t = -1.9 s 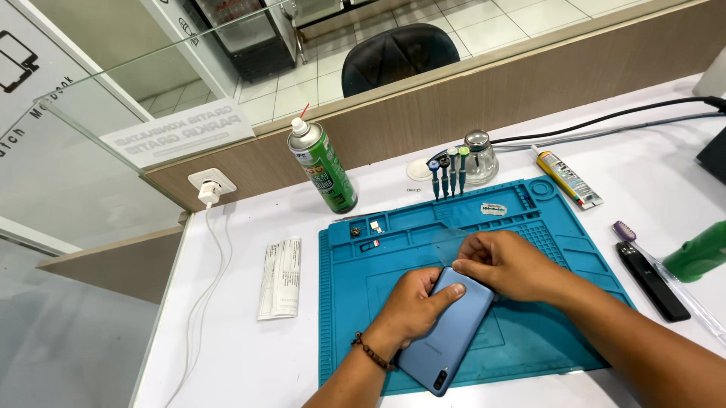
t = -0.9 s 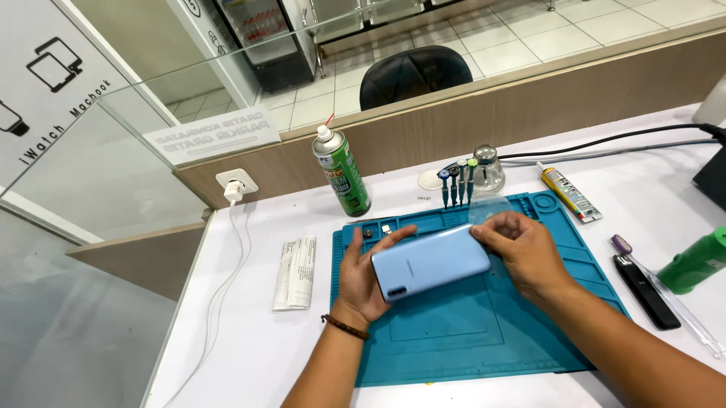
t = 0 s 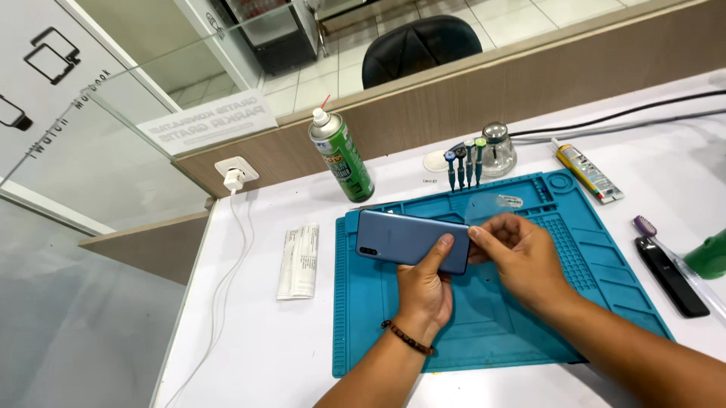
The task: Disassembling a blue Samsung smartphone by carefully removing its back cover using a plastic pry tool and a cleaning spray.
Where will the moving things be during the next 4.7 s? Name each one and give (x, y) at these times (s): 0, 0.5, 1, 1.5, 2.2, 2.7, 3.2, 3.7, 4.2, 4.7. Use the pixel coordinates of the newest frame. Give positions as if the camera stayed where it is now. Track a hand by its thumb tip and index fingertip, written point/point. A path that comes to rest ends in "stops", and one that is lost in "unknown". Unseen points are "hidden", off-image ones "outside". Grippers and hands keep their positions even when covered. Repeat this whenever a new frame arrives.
blue Samsung smartphone: (413, 241) (417, 241) (417, 242) (421, 241) (424, 242) (424, 240) (425, 241) (428, 242) stops
clear plastic pry sheet: (488, 218) (487, 217) (485, 220) (487, 226) (487, 229) (489, 228) stops
left hand: (451, 240)/(431, 226) (453, 238)/(433, 229) (455, 238)/(436, 235) (457, 240)/(437, 233) (458, 242)/(439, 235) (460, 239)/(441, 235) (462, 239)/(442, 240) (465, 241)/(446, 241) stops
right hand: (469, 231)/(473, 235) (475, 229)/(477, 237) (476, 234)/(478, 241) (480, 237)/(483, 245) stops

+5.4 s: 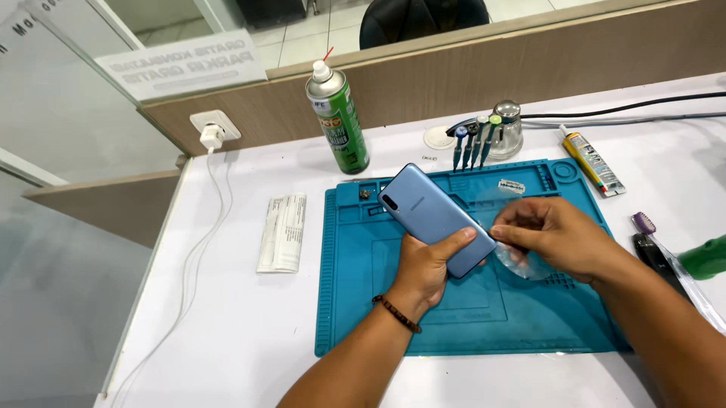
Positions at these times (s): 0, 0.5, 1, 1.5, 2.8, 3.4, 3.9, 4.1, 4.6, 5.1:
clear plastic pry sheet: (518, 248) (513, 248) (510, 246) (514, 244) (494, 244) stops
left hand: (472, 229)/(458, 216) (472, 235)/(462, 221) (474, 235)/(463, 219) (476, 235)/(466, 220) (454, 220)/(423, 214) (454, 221)/(424, 216) stops
right hand: (492, 230)/(494, 239) (490, 231)/(494, 240) (487, 229)/(491, 237) (487, 230)/(490, 235) (478, 242)/(477, 245) (476, 241)/(474, 244) (475, 241)/(474, 244) (474, 239)/(474, 243) (474, 237)/(473, 241) (475, 233)/(475, 237)

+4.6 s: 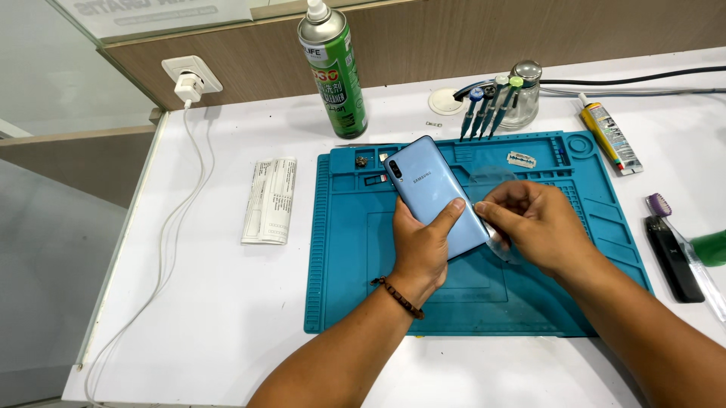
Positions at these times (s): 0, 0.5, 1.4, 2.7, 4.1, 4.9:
left hand: (466, 196)/(434, 191) (468, 198)/(434, 191) (468, 199)/(437, 192) (453, 194)/(418, 174) (457, 194)/(422, 186) (462, 196)/(427, 187)

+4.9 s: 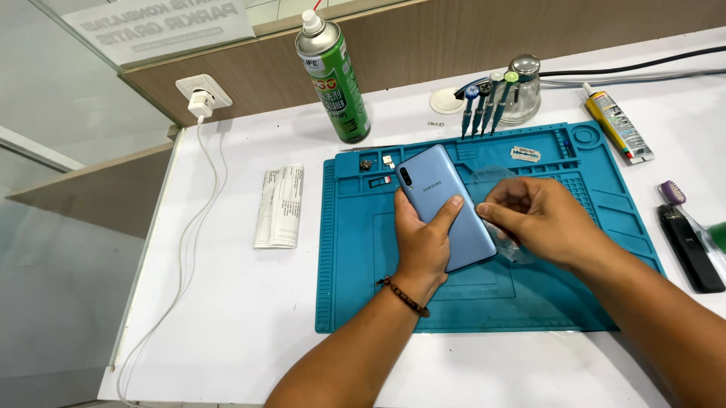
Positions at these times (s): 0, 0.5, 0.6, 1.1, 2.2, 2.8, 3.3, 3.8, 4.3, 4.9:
clear plastic pry sheet: (505, 223) (500, 219) (502, 218) (500, 218) (503, 219) (499, 210) (502, 207) (504, 214) (506, 219) (500, 221)
left hand: (462, 194)/(428, 187) (465, 196)/(433, 189) (466, 197)/(434, 189) (463, 195)/(433, 185) (471, 196)/(438, 187) (472, 198)/(439, 189) (472, 196)/(440, 185) (468, 191)/(436, 186) (467, 196)/(403, 160) (464, 200)/(413, 167)
right hand: (484, 213)/(483, 216) (484, 206)/(482, 211) (484, 205)/(482, 210) (482, 205)/(483, 212) (483, 206)/(483, 211) (482, 198)/(482, 204) (486, 197)/(484, 202) (484, 207)/(483, 211) (486, 209)/(484, 213) (476, 209)/(480, 217)

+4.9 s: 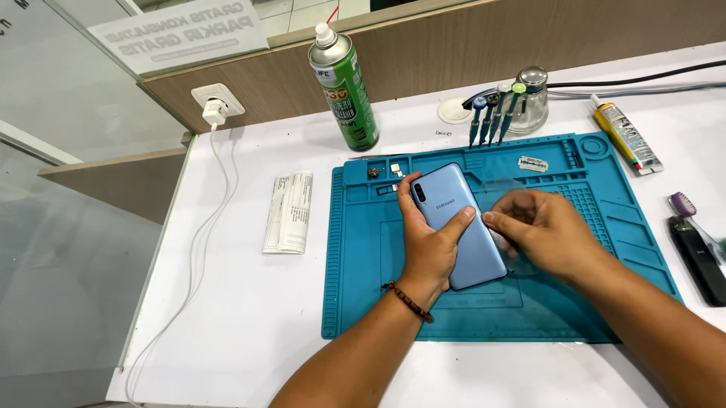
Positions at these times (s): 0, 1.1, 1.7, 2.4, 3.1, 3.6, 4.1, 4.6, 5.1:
left hand: (471, 208)/(421, 176) (478, 210)/(419, 170) (481, 210)/(421, 170) (482, 211)/(422, 170) (483, 211)/(425, 170) stops

